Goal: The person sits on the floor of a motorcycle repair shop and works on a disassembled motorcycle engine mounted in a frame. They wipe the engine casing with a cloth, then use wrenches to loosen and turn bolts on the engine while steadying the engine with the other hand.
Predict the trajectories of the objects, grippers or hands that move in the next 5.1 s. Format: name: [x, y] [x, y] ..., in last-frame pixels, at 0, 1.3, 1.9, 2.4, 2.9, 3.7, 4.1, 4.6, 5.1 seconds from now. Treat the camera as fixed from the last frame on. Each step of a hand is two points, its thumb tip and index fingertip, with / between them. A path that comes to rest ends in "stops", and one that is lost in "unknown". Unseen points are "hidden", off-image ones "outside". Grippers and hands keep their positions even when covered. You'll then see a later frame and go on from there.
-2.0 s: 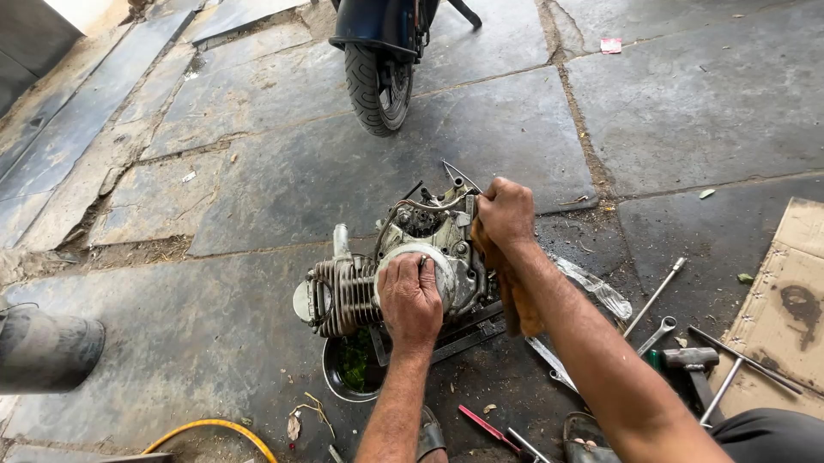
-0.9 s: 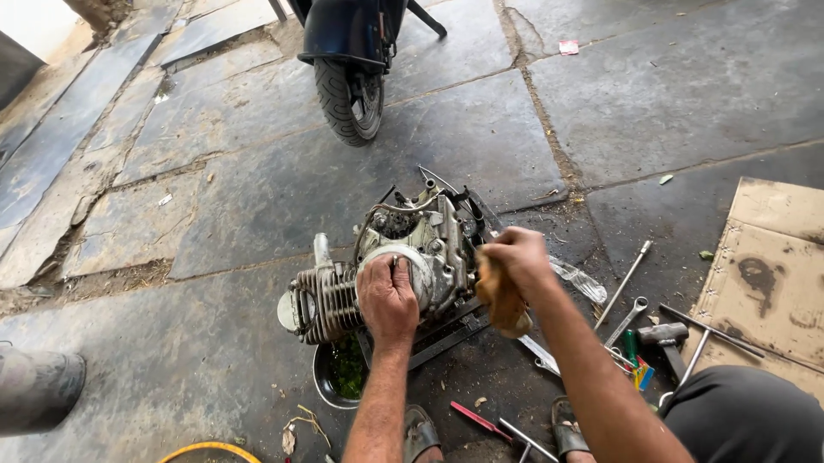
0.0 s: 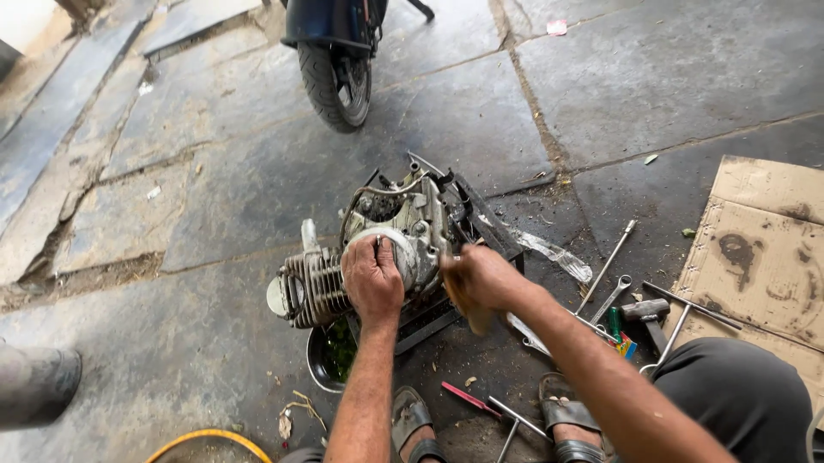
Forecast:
orange cloth rag: [466, 296] [505, 279] [554, 369] outside [524, 443] [529, 433] stops
small metal bolt: hidden hidden hidden hidden [347, 338] [486, 355] [489, 333] [495, 292] [514, 227]
left hand: [384, 240]/[381, 240] [385, 233]/[384, 234] [362, 232]/[369, 227] [362, 275]/[363, 251] [335, 343]/[327, 341] [482, 346]/[482, 339] [486, 340]/[490, 334] [479, 325]/[485, 326] [564, 393]/[554, 374]
right hand: [453, 279]/[446, 275] [526, 250]/[500, 243] [508, 359]/[513, 361] outside outside/[459, 441] [490, 354]/[483, 349] [493, 333]/[488, 326] [502, 291]/[501, 283] [523, 239]/[524, 228]

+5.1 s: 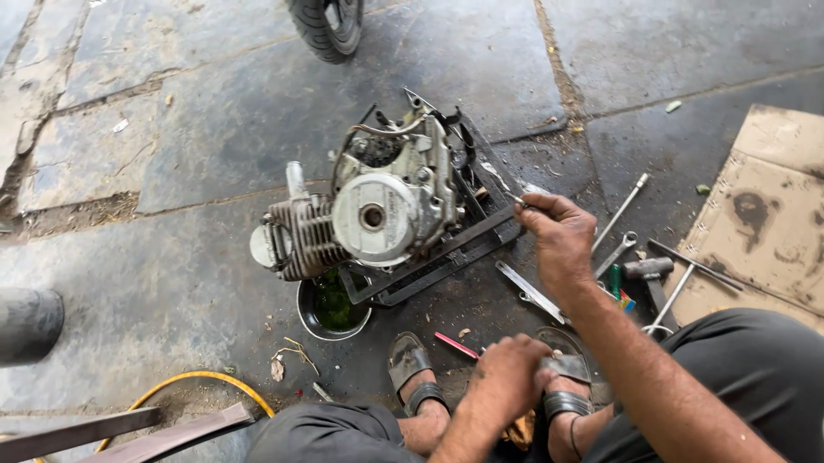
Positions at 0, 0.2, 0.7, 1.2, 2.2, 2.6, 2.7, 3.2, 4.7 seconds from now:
orange cloth rag: [519, 426] [519, 426] [519, 426] [519, 426] [519, 426] [519, 426] [519, 426] [496, 391] [302, 360]
small metal bolt: [512, 198] [497, 163] [456, 137] [455, 147] hidden hidden hidden hidden hidden
left hand: [553, 372]/[544, 351] [544, 391]/[531, 362] [527, 396]/[514, 366] [523, 381]/[507, 354] [532, 431]/[533, 403] [532, 446]/[526, 417] [531, 446]/[522, 414] [509, 407]/[496, 377] [244, 350]/[248, 348]
right hand: [522, 212]/[524, 200] [511, 168]/[509, 157] [463, 136]/[460, 130] [460, 145]/[456, 140] [459, 142]/[454, 137] [456, 145]/[454, 142] [461, 152]/[458, 143] [557, 163]/[557, 140] [511, 285]/[505, 249]

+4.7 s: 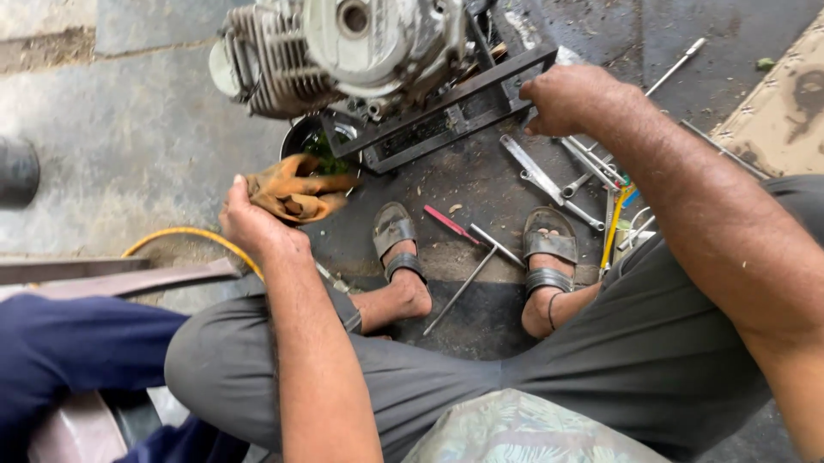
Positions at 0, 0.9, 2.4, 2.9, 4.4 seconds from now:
orange cloth rag: [299, 190] [471, 363] hidden hidden [437, 238]
left hand: [238, 183]/[242, 184] [472, 304]/[461, 283] [489, 340]/[495, 309] [488, 267]/[485, 260] [416, 212]/[414, 218]
right hand: [528, 136]/[526, 99] [555, 182]/[554, 157] [745, 367]/[697, 364] [727, 438]/[675, 428] [482, 256]/[485, 259]

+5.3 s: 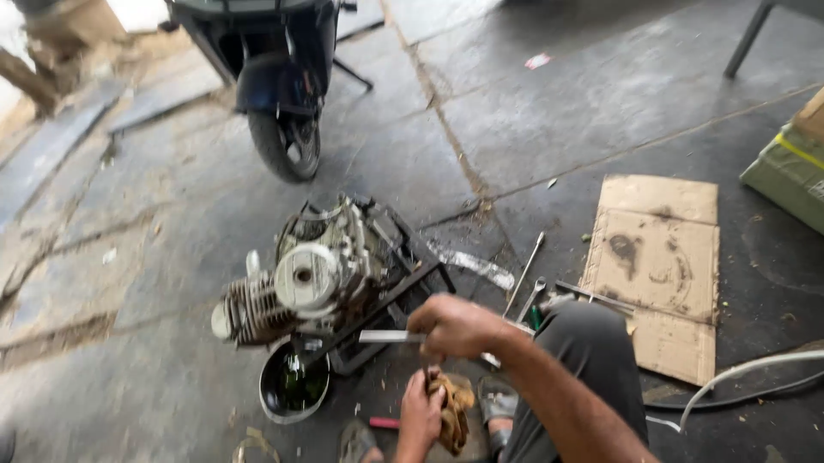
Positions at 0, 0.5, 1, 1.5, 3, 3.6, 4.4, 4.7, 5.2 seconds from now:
orange cloth rag: [451, 409] [475, 451] outside outside outside outside [455, 401] [456, 404] [469, 419]
steel T-handle socket wrench: [424, 364] [458, 338] [457, 370] [466, 368] [477, 383] stops
silver double-ended ring spanner: [484, 323] [484, 323] [484, 323] [484, 323] [484, 323] [484, 323] [493, 314] [500, 319] [507, 322]
left hand: [439, 386]/[431, 365] [467, 429]/[461, 416] [472, 461]/[479, 448] outside/[477, 459] outside [463, 460]/[460, 447] [483, 400]/[467, 387] [481, 398]/[466, 385] [401, 371]/[374, 351]
right hand: [424, 351]/[413, 343] [453, 307]/[445, 292] [432, 325]/[419, 319] [443, 324]/[429, 314] [475, 350]/[467, 332] [534, 314]/[533, 314] [523, 333]/[527, 323] [526, 341]/[531, 332] [521, 345]/[529, 330]

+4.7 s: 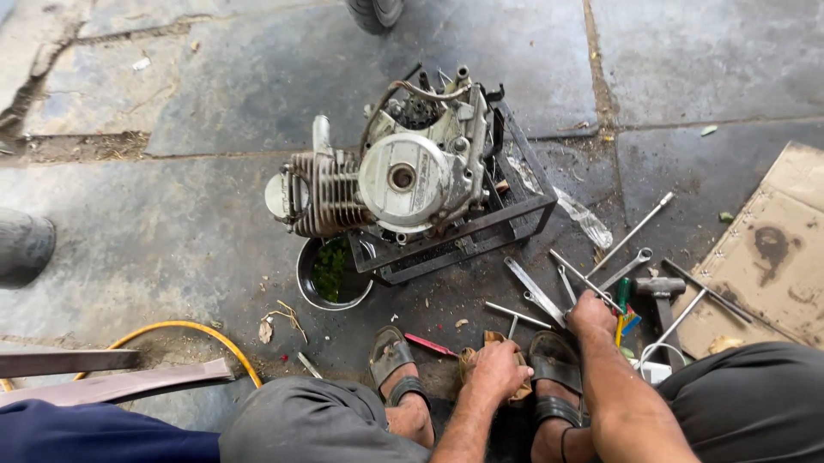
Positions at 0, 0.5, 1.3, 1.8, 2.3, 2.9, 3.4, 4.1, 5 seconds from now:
orange cloth rag: [492, 356] [501, 376] stops
silver double-ended ring spanner: [569, 287] [578, 294] [569, 192] [550, 150] [556, 151] [528, 207] [552, 166] [542, 192] [539, 171]
left hand: [532, 372]/[515, 350] [466, 337]/[434, 300] [481, 349]/[454, 312] [476, 349]/[459, 300] [473, 346]/[459, 299] [474, 346]/[460, 299] [473, 347]/[459, 304] [473, 340]/[459, 297] [488, 317]/[467, 284]
right hand: [580, 309]/[588, 301] [574, 313]/[587, 299] [552, 187]/[559, 196] [524, 160]/[529, 164] [520, 166]/[519, 168] [504, 196]/[492, 202] [515, 178]/[509, 181] [515, 181]/[505, 189] [525, 158]/[518, 156]

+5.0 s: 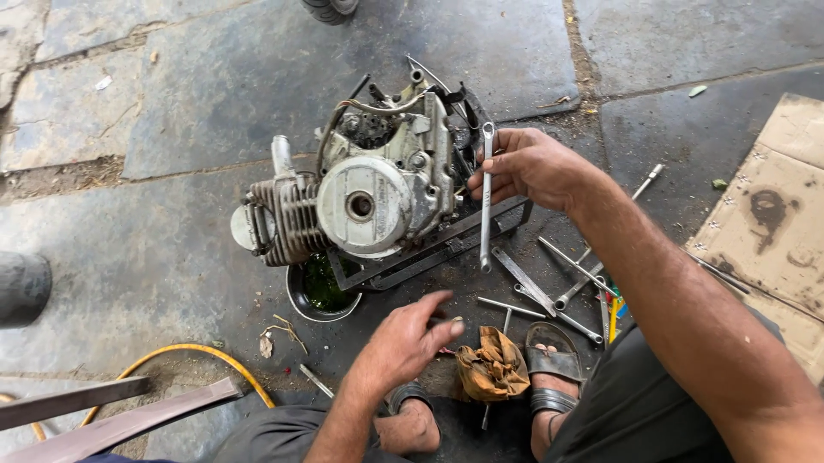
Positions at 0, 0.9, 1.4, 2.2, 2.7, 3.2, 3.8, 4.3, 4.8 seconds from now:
silver double-ended ring spanner: [487, 197] [485, 295] [539, 169] [514, 172] [526, 158] [487, 228] [520, 157] [486, 232] [525, 160]
left hand: [460, 338]/[440, 300] [429, 294]/[437, 286] [395, 226]/[388, 206] [396, 183]/[356, 151] stops
right hand: [485, 161]/[478, 157] [459, 303]/[450, 295] [503, 173]/[500, 179] [484, 173]/[484, 178] [486, 167]/[484, 167] [474, 198]/[472, 203] [477, 171]/[473, 169] [468, 186]/[464, 190] [479, 170]/[475, 166]

